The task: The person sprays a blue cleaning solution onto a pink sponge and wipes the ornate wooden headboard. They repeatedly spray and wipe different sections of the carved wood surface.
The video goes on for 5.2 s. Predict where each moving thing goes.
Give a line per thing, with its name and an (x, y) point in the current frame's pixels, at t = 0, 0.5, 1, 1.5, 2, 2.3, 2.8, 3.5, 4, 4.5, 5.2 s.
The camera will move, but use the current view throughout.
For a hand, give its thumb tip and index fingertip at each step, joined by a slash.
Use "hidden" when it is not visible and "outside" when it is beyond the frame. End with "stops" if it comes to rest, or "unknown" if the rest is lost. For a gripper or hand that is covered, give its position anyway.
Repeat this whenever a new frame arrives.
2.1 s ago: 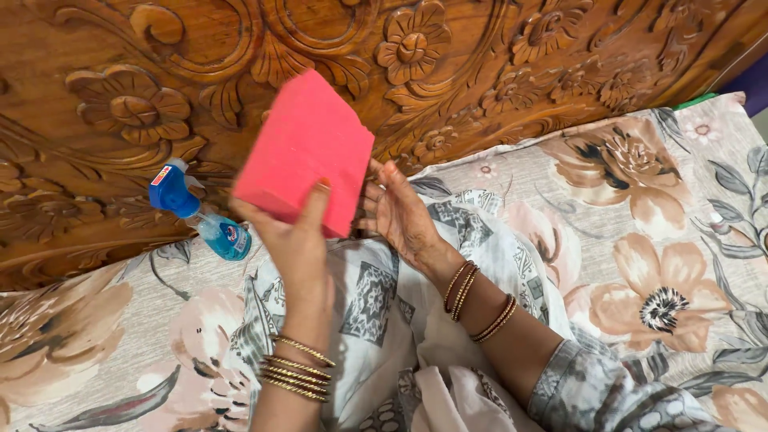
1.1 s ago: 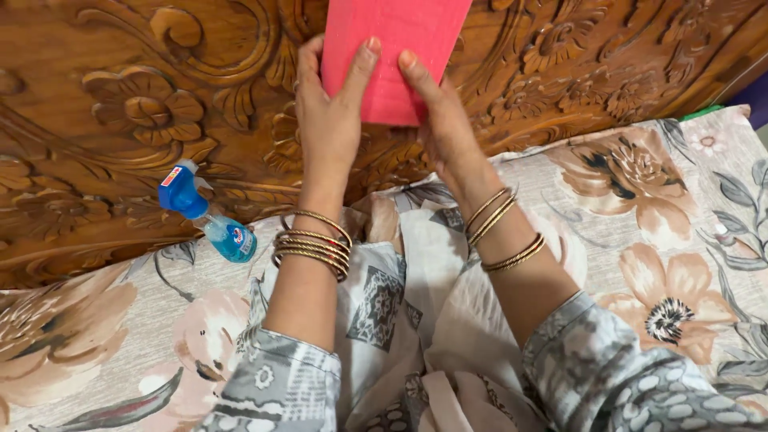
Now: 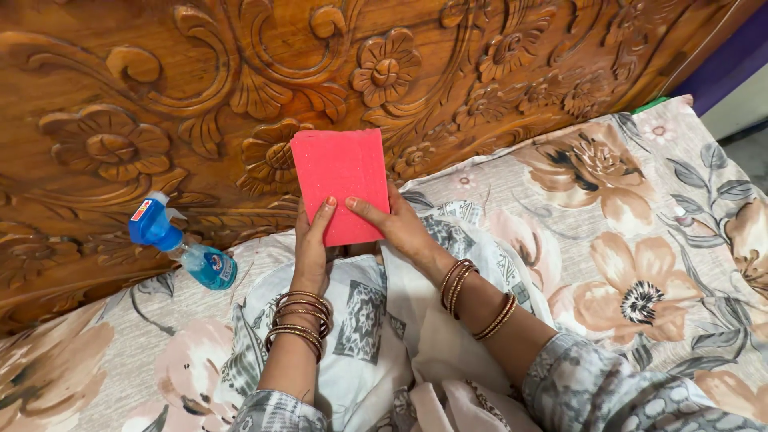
pink sponge: (342, 186) (342, 189) (341, 188) (342, 187) (355, 64) (356, 27) (347, 62) (357, 134) (360, 170) (334, 36) (343, 122)
left hand: (330, 201)/(326, 185) (333, 205)/(324, 187) (329, 204)/(324, 187) (330, 203)/(325, 186) (328, 82)/(311, 62) (336, 14)/(312, 10) (337, 82)/(317, 80) (349, 151)/(336, 150) (346, 178)/(350, 181) (306, 21)/(273, 5) (336, 139)/(326, 149)
right hand: (355, 202)/(362, 180) (354, 204)/(363, 180) (353, 204)/(360, 183) (354, 203)/(361, 182) (383, 80)/(380, 58) (396, 4)/outside (378, 68)/(359, 68) (383, 135)/(372, 147) (380, 165)/(374, 189) (395, 5)/(369, 17) (371, 129)/(378, 101)

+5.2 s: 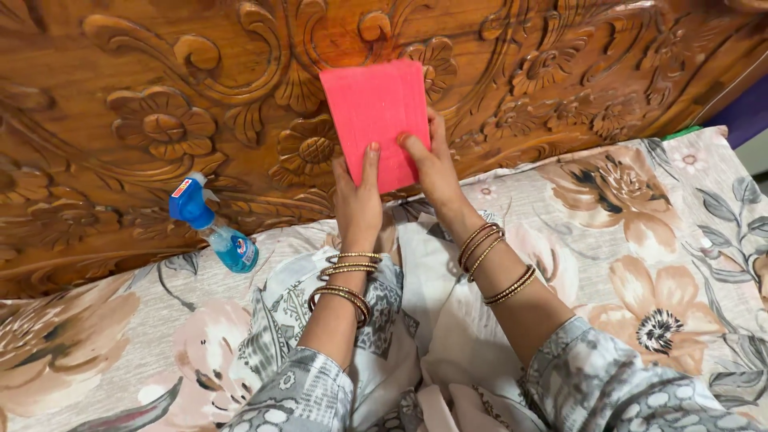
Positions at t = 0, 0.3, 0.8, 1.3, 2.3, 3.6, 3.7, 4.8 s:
pink sponge: (378, 126) (387, 167) (411, 82) (370, 140) (334, 116) (399, 147) (380, 132) (370, 140)
blue spray bottle: (214, 229) (214, 229) (214, 229) (214, 229) (214, 221) (285, 108) (253, 130) (277, 185)
left hand: (371, 142)/(358, 151) (382, 177)/(370, 195) (402, 99)/(368, 92) (334, 166)/(354, 151) (227, 207)/(192, 200) (299, 60)/(285, 64) (266, 82)/(246, 76) (278, 144)/(275, 140)
right hand: (404, 135)/(413, 108) (410, 169)/(414, 159) (432, 98)/(440, 86) (388, 187)/(438, 99) (338, 191)/(365, 94) (373, 204)/(438, 138) (361, 202)/(419, 126) (374, 190)/(403, 105)

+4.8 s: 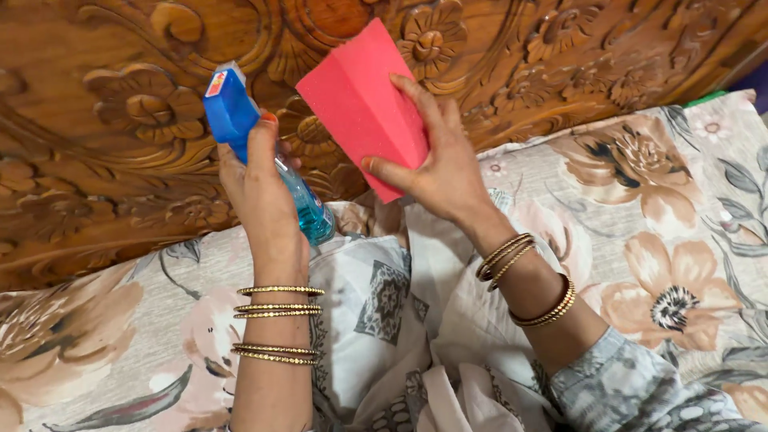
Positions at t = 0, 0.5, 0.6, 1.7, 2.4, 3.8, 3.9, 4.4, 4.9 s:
pink sponge: (366, 110) (371, 84) (365, 127) (380, 107) (419, 140) (346, 91) (366, 88) (339, 78) (355, 47)
blue spray bottle: (266, 162) (281, 164) (276, 167) (283, 174) (320, 123) (272, 198) (263, 196) (250, 199) (253, 210)
left hand: (265, 117)/(263, 113) (261, 104)/(282, 104) (246, 103)/(279, 106) (272, 114)/(295, 120) (336, 80)/(326, 86) (282, 149)/(264, 150) (277, 145)/(263, 147) (267, 147)/(255, 144) (273, 151)/(261, 153)
right hand: (372, 165)/(402, 69) (370, 159)/(401, 63) (372, 180)/(387, 84) (380, 173)/(408, 85) (401, 190)/(450, 134) (353, 161)/(369, 53) (373, 156)/(385, 47) (367, 148)/(335, 53) (400, 109)/(350, 7)

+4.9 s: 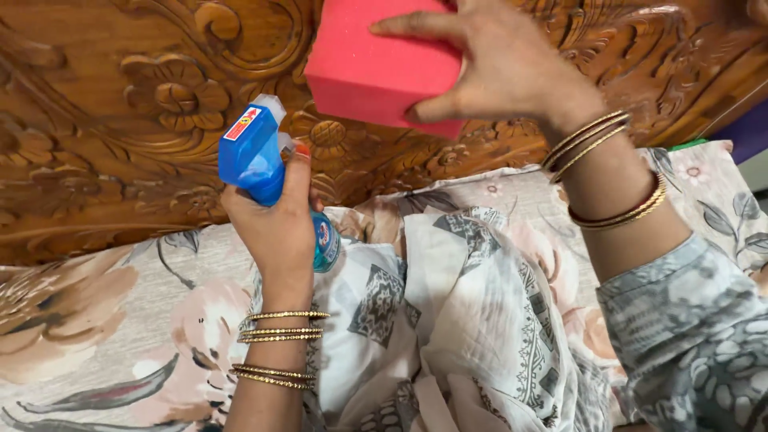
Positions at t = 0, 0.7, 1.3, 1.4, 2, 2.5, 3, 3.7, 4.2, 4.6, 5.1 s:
pink sponge: (386, 60) (398, 94) (497, 84) (512, 72) (432, 65) (424, 48) (413, 55) (457, 61) (531, 50) (522, 54) (542, 69)
blue spray bottle: (281, 196) (280, 195) (293, 202) (293, 204) (288, 225) (293, 219) (293, 218) (291, 216) (295, 217) (294, 223) (297, 215)
left hand: (300, 146)/(288, 147) (298, 149)/(288, 151) (312, 159)/(304, 161) (309, 164)/(304, 164) (304, 188)/(300, 192) (312, 185)/(306, 180) (311, 182)/(305, 184) (310, 184)/(302, 178) (316, 184)/(308, 182) (315, 189)/(310, 190) (316, 181)/(310, 185)
right hand: (420, 121)/(386, 25) (417, 151)/(405, 68) (561, 100)/(500, 75) (553, 91)/(509, 62) (409, 101)/(472, 21) (410, 78)/(463, 7) (401, 85)/(454, 7) (436, 92)/(498, 20) (525, 56)/(589, 1) (545, 41)/(572, 23) (529, 80)/(573, 51)

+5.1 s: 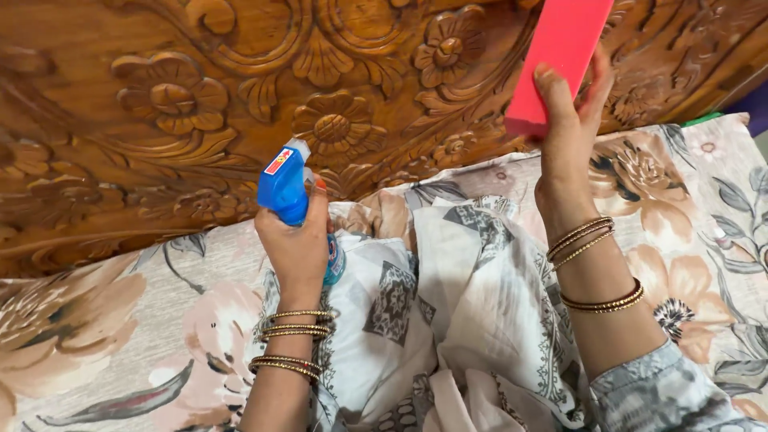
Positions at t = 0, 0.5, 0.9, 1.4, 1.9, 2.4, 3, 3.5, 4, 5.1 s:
pink sponge: (559, 58) (484, 98) (511, 13) (480, 71) (460, 37) outside (469, 109) outside (357, 117) outside
blue spray bottle: (301, 220) (301, 224) (323, 216) (327, 120) (333, 74) (346, 80) (355, 101) (299, 106) (253, 126) (224, 155)
left hand: (320, 183)/(314, 187) (323, 187)/(319, 192) (349, 185)/(344, 185) (344, 80)/(330, 85) (349, 29)/(330, 39) (366, 52)/(336, 43) (375, 76)/(348, 64) (313, 75)/(285, 70) (263, 98)/(234, 95) (229, 128)/(203, 121)
right hand: (546, 71)/(593, 37) (444, 142)/(512, 82) (472, 58)/outside (436, 143)/(517, 68) (427, 110)/(496, 22) (443, 55)/outside (465, 168)/(482, 82) (420, 27)/outside (385, 173)/(349, 87) (341, 61)/outside

